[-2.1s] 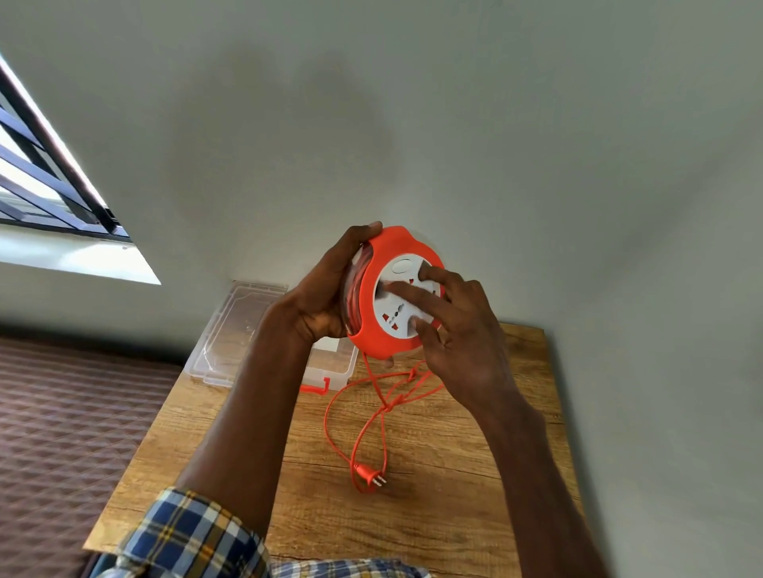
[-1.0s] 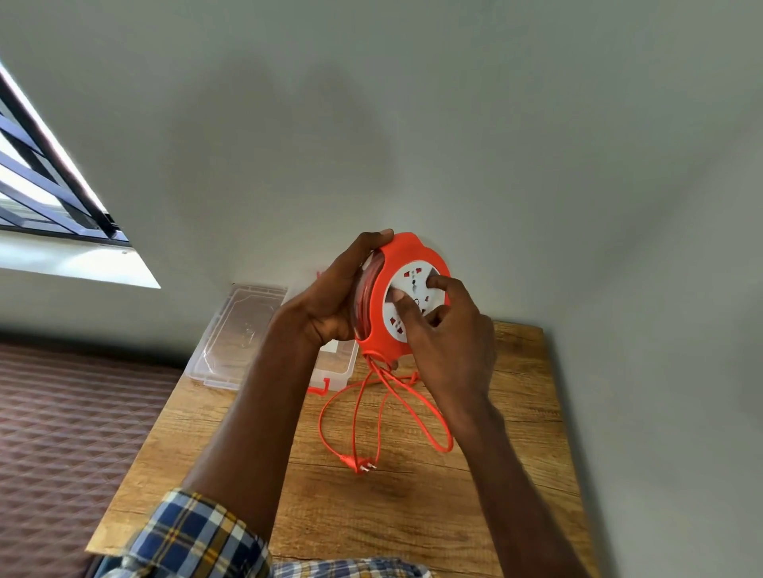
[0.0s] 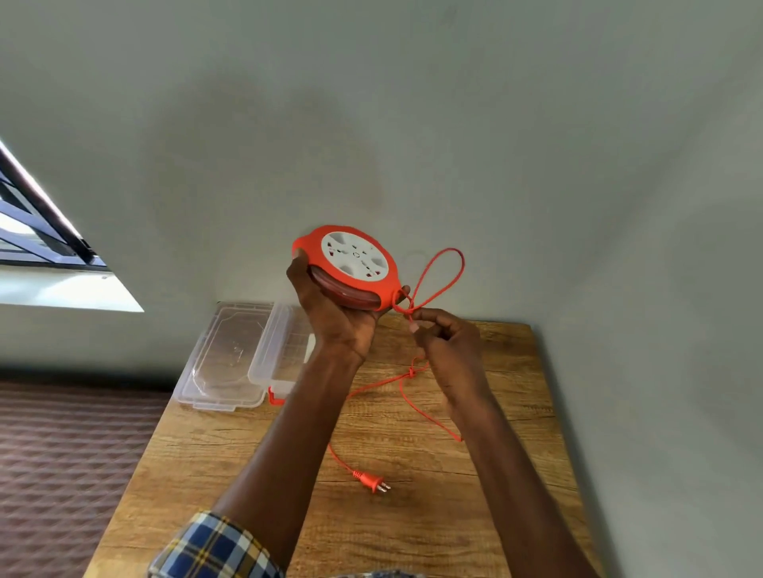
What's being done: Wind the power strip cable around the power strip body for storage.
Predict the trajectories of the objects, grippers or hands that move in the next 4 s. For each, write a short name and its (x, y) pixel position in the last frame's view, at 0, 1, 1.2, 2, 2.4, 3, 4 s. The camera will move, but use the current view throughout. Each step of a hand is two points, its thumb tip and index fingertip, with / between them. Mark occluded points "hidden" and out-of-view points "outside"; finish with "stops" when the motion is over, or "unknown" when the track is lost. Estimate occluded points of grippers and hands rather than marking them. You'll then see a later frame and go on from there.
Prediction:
orange and white round power strip reel with cable: (348, 267) (358, 282) (359, 283) (335, 282) (361, 276) (376, 281) (374, 286)
left hand: (311, 254)/(356, 240) (321, 266)/(368, 257) (322, 266)/(369, 258) (296, 266)/(347, 254) (323, 257)/(378, 252) (340, 256)/(388, 255) (341, 262)/(390, 262)
right hand: (411, 326)/(410, 311) (404, 318)/(415, 318) (409, 319)/(411, 307) (443, 338)/(435, 317) (446, 303)/(433, 308) (434, 313)/(421, 307) (444, 314)/(414, 322)

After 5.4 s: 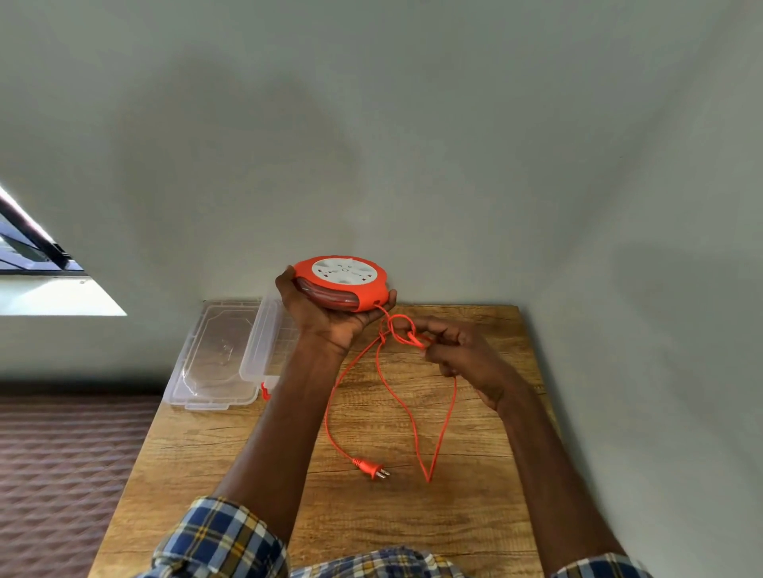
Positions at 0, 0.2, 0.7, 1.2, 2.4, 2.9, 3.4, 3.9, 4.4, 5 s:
orange and white round power strip reel with cable: (341, 282) (339, 279) (353, 275) (359, 276) (341, 254) (337, 255) (382, 297) (377, 310) (397, 303) (397, 289)
left hand: (307, 259)/(361, 257) (305, 257)/(360, 255) (319, 252)/(373, 251) (326, 251)/(379, 250) (305, 233)/(357, 227) (302, 229)/(364, 230) (357, 242)/(402, 270) (361, 251)/(397, 287) (382, 249)/(416, 282) (375, 233)/(412, 265)
right hand: (423, 351)/(402, 320) (417, 339)/(402, 325) (424, 314)/(433, 313) (424, 325)/(425, 324) (395, 324)/(395, 304) (486, 301)/(482, 304) (412, 326)/(382, 295) (410, 326)/(369, 304) (399, 281)/(420, 283) (403, 316)/(399, 268)

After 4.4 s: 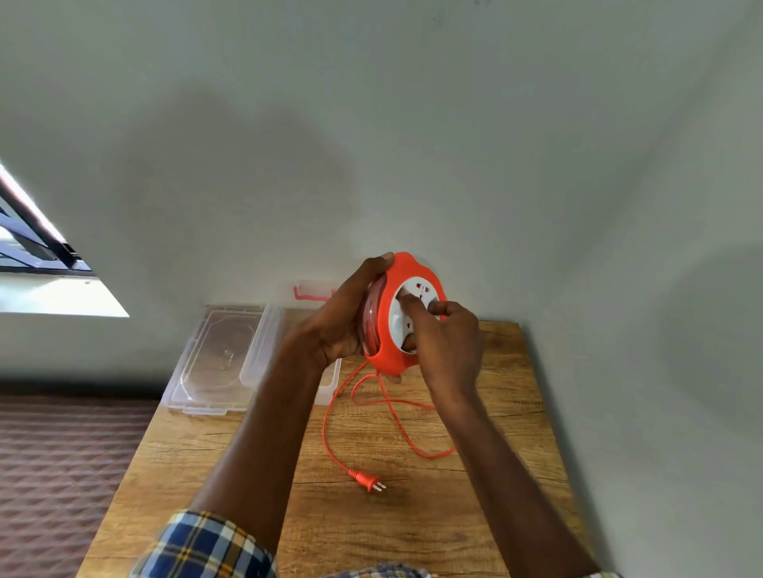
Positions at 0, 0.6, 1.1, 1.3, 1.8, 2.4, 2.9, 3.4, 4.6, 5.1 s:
orange and white round power strip reel with cable: (402, 312) (402, 299) (410, 302) (418, 308) (401, 306) (416, 306) (406, 299) (425, 302) (423, 302) (409, 303)
left hand: (389, 259)/(421, 293) (383, 243)/(418, 276) (399, 251)/(432, 277) (405, 257)/(441, 284) (386, 253)/(419, 284) (398, 254)/(433, 279) (381, 246)/(423, 268) (409, 255)/(442, 274) (402, 254)/(438, 274) (389, 251)/(427, 279)
right hand: (405, 290)/(425, 294) (408, 326)/(405, 279) (404, 307)/(433, 278) (428, 285)/(435, 301) (404, 329)/(411, 278) (425, 285)/(437, 298) (409, 324)/(415, 271) (430, 283)/(445, 288) (421, 290)/(446, 279) (424, 329)/(403, 287)

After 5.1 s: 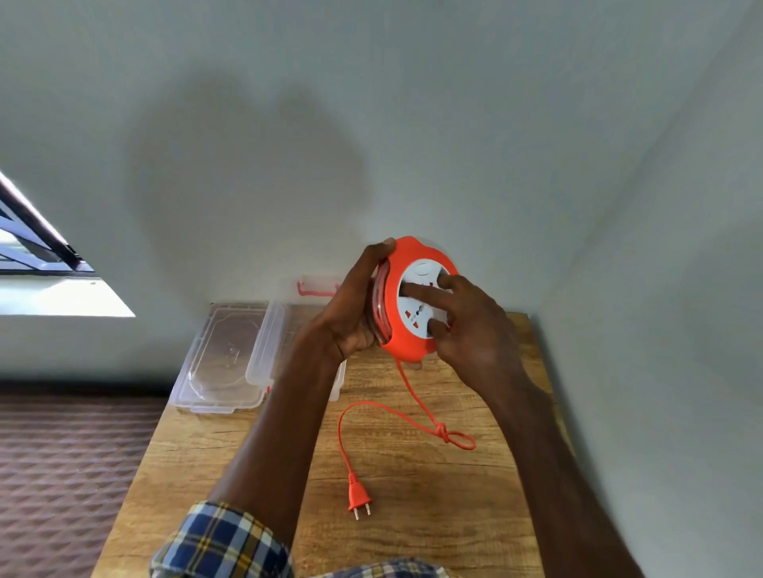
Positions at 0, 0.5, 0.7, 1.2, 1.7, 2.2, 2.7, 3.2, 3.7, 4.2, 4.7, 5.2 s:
orange and white round power strip reel with cable: (414, 298) (428, 293) (421, 292) (416, 299) (389, 259) (364, 265) (372, 262) (375, 261) (371, 260) (384, 264) (383, 264) (355, 260)
left hand: (392, 245)/(432, 273) (406, 244)/(442, 267) (399, 240)/(440, 266) (396, 247)/(433, 274) (349, 235)/(401, 228) (322, 253)/(364, 240) (333, 249)/(375, 236) (336, 247)/(379, 236) (331, 244)/(380, 234) (343, 243)/(395, 232) (344, 245)/(388, 238) (319, 247)/(364, 238)
right hand: (430, 324)/(407, 282) (427, 280)/(452, 269) (442, 297)/(436, 270) (428, 320)/(418, 277) (468, 298)/(470, 278) (435, 285)/(413, 316) (419, 316)/(409, 325) (420, 312)/(411, 323) (432, 316)/(412, 319) (432, 330)/(425, 327) (423, 322)/(423, 323) (449, 311)/(451, 314)

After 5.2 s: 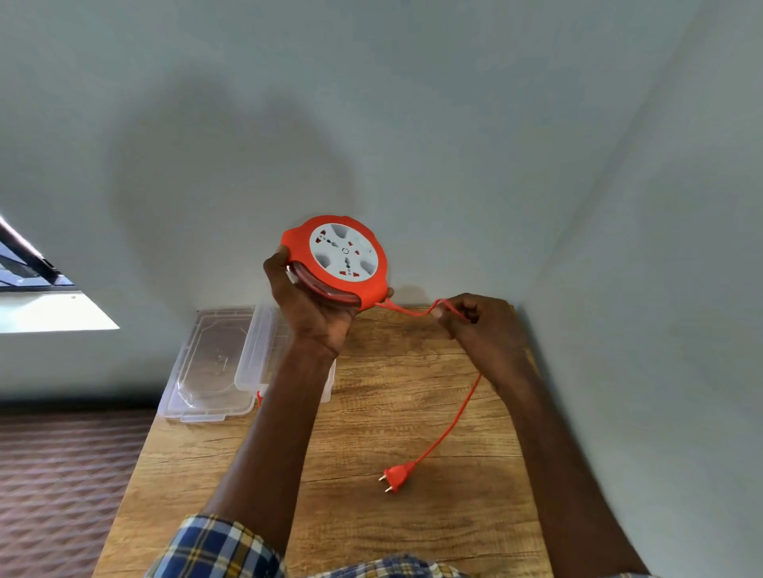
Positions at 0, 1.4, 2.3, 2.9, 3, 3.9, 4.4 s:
orange and white round power strip reel with cable: (337, 261) (314, 258) (390, 294) (398, 294) (396, 294) (393, 298) (388, 303)
left hand: (300, 250)/(346, 238) (276, 249)/(329, 232) (359, 243)/(404, 265) (374, 247)/(408, 264) (370, 249)/(405, 266) (374, 247)/(407, 271) (366, 250)/(413, 272)
right hand: (433, 307)/(436, 309) (428, 381)/(451, 339) (406, 317)/(388, 272) (394, 284)/(421, 269) (393, 284)/(418, 269) (383, 311)/(410, 266) (397, 294)/(411, 281)

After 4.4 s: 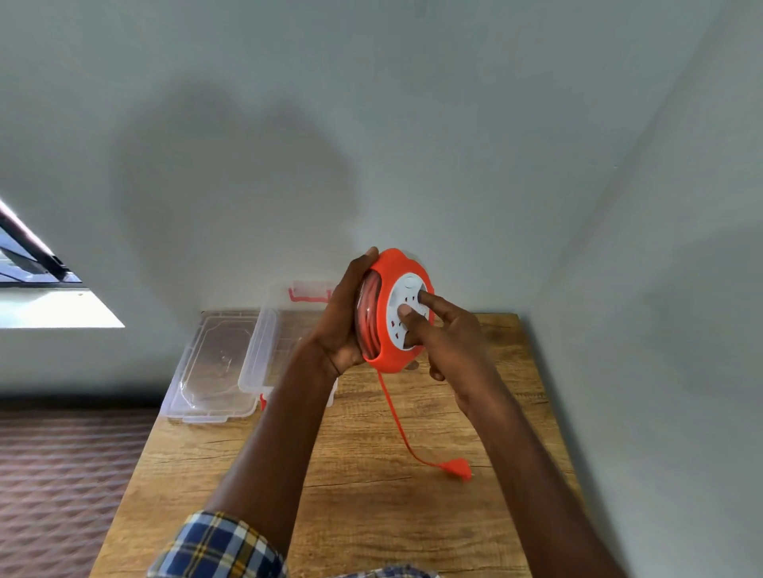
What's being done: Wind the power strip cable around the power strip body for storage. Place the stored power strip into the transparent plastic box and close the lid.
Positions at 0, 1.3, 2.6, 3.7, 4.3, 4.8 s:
orange and white round power strip reel with cable: (395, 310) (382, 300) (376, 303) (353, 322) (275, 322) (281, 345)
left hand: (375, 256)/(420, 280) (354, 243)/(402, 261) (347, 248)/(395, 263) (309, 280)/(335, 273) (264, 319)/(246, 299) (278, 338)/(264, 318)
right hand: (404, 301)/(418, 288) (409, 315)/(401, 277) (395, 330)/(387, 280) (371, 301)/(343, 333) (295, 325)/(327, 296) (283, 335)/(283, 313)

